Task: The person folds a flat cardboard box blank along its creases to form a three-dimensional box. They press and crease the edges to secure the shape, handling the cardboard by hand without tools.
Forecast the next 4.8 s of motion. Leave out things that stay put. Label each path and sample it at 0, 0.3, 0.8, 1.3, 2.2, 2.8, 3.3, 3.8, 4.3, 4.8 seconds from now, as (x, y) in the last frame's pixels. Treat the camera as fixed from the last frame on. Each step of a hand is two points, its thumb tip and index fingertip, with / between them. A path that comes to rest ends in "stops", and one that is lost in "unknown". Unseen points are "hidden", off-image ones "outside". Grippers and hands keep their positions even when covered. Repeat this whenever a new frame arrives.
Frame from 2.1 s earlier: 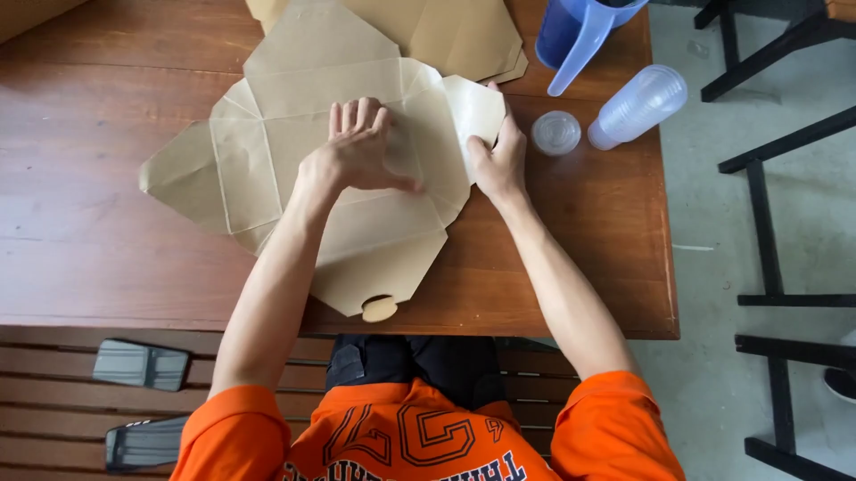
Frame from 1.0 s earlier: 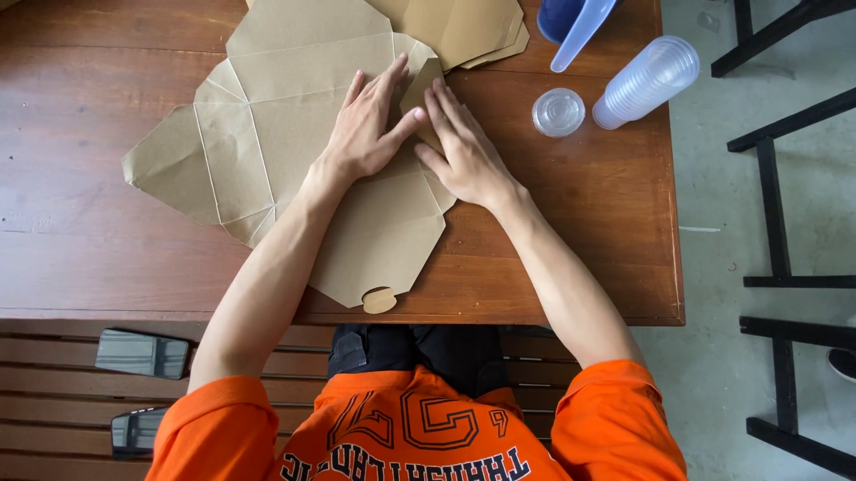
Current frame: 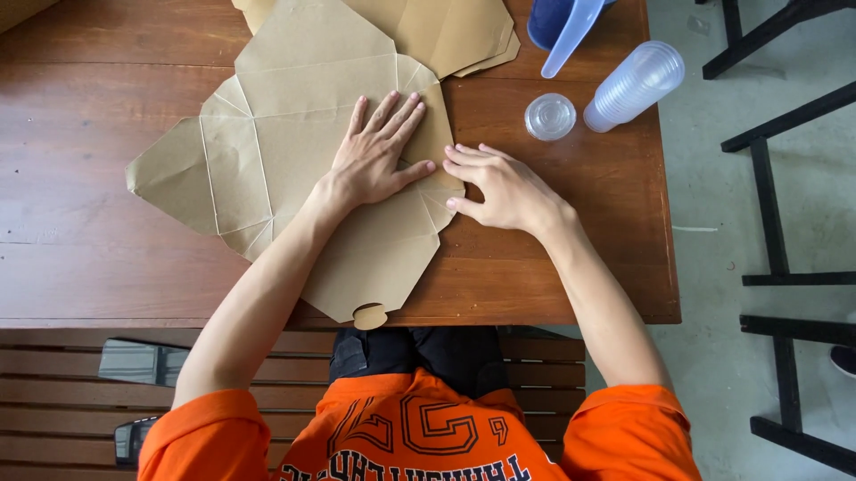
left hand: (433, 165)/(422, 103) (435, 170)/(431, 116) (437, 173)/(429, 116) (449, 180)/(428, 115) stops
right hand: (449, 204)/(444, 161) (449, 208)/(442, 173) (447, 137)/(430, 117) (443, 130)/(430, 95) (459, 191)/(449, 128) (453, 167)/(457, 126) (438, 106)/(447, 108) (442, 81)/(450, 99) (453, 140)/(466, 149) (462, 188)/(470, 178)

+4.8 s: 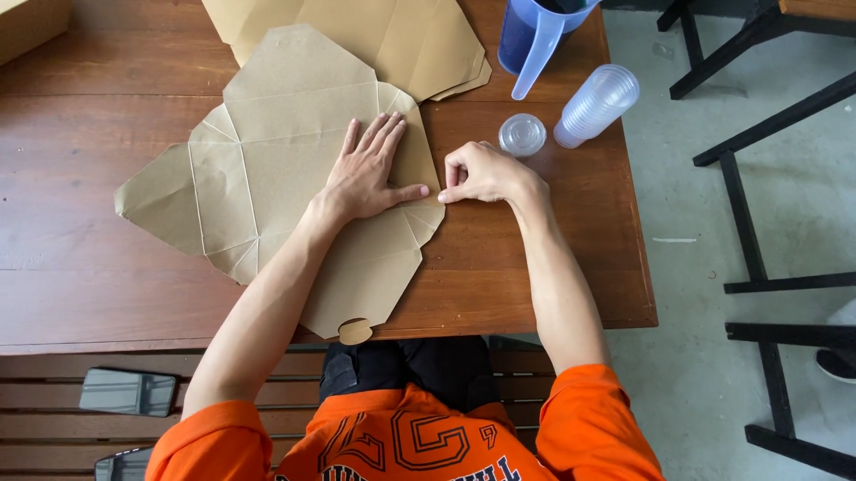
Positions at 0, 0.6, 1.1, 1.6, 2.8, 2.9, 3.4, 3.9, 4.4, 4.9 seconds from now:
right hand: (444, 204)/(451, 194) (449, 208)/(448, 196) (448, 209)/(444, 191) (430, 163)/(432, 150) (436, 176)/(433, 157) (440, 185)/(440, 163) (447, 175)/(448, 166) (435, 177)/(454, 173) (429, 141)/(418, 121) (438, 144)/(423, 134)

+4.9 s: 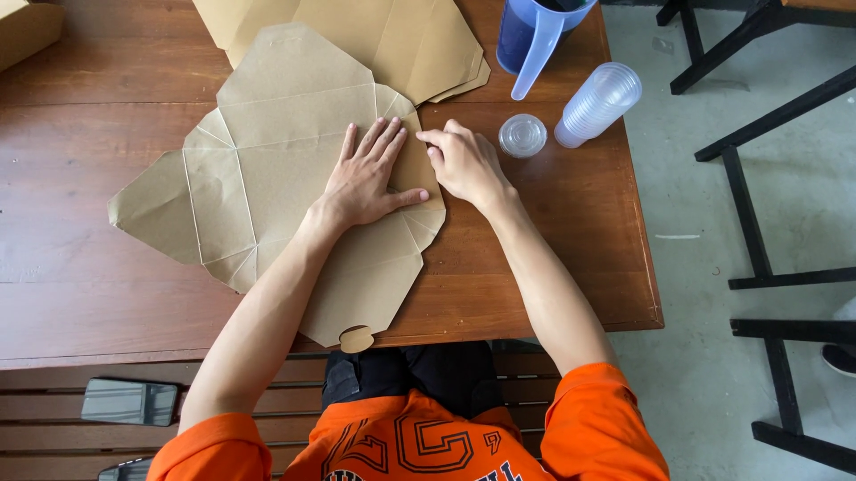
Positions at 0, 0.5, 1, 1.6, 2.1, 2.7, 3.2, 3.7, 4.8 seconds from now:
right hand: (434, 147)/(420, 137) (445, 171)/(430, 176) (461, 203)/(436, 208) (460, 208)/(437, 192) (428, 173)/(422, 152) (420, 144)/(418, 115) (443, 201)/(451, 186) (447, 215)/(455, 201) (438, 189)/(448, 185)

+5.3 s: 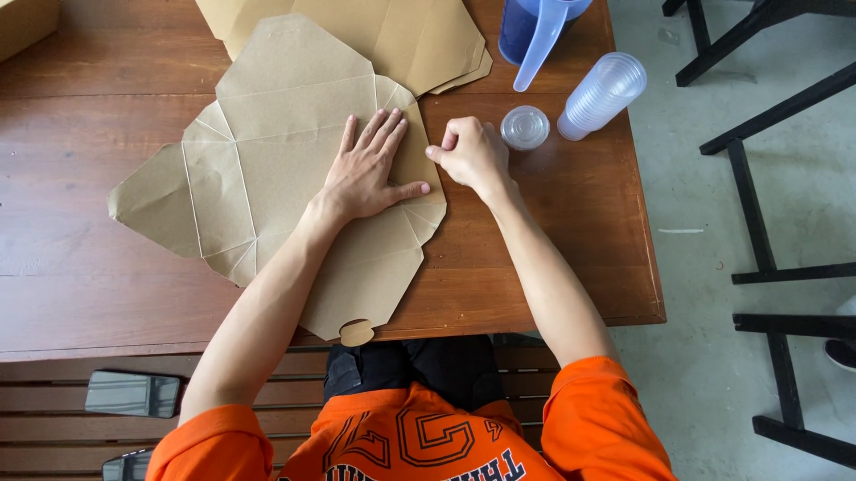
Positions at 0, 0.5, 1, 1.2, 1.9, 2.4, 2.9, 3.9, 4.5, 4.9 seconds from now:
right hand: (433, 150)/(445, 155) (426, 127)/(438, 133) (424, 106)/(438, 121) (427, 128)/(446, 143) (452, 206)/(460, 191) (449, 209)/(452, 192) (449, 204)/(446, 192) (443, 188)/(445, 181) (437, 159)/(445, 159) (436, 143)/(441, 144)

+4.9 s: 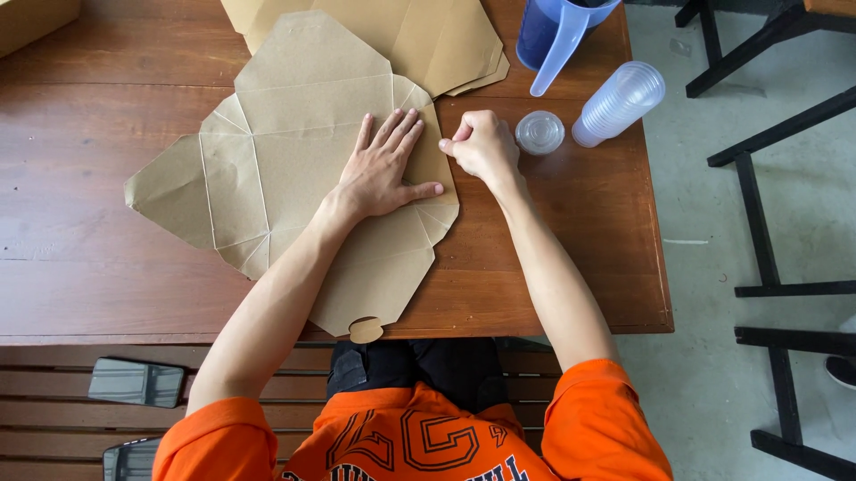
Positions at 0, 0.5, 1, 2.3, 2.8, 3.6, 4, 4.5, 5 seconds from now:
right hand: (450, 144)/(455, 145) (434, 110)/(447, 115) (436, 139)/(458, 155) (456, 187)/(463, 184) (449, 163)/(458, 166) (444, 130)/(451, 136) (435, 108)/(451, 121) (447, 169)/(468, 179) (459, 207)/(468, 199)

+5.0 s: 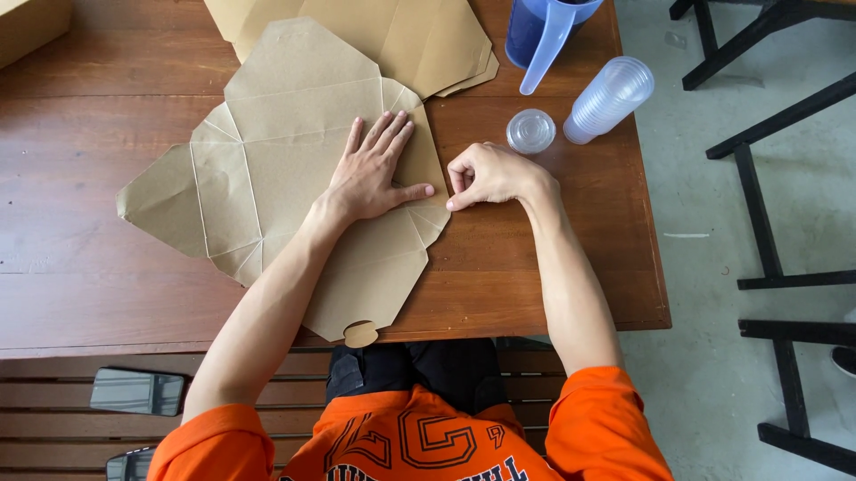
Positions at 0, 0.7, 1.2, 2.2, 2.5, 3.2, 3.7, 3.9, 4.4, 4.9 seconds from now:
right hand: (450, 208)/(459, 200) (450, 205)/(457, 198) (452, 205)/(459, 199) (450, 201)/(459, 198) (448, 194)/(457, 192) (448, 191)/(456, 188) (447, 183)/(453, 182) (444, 175)/(450, 173) (437, 149)/(444, 150) (429, 127)/(437, 132)

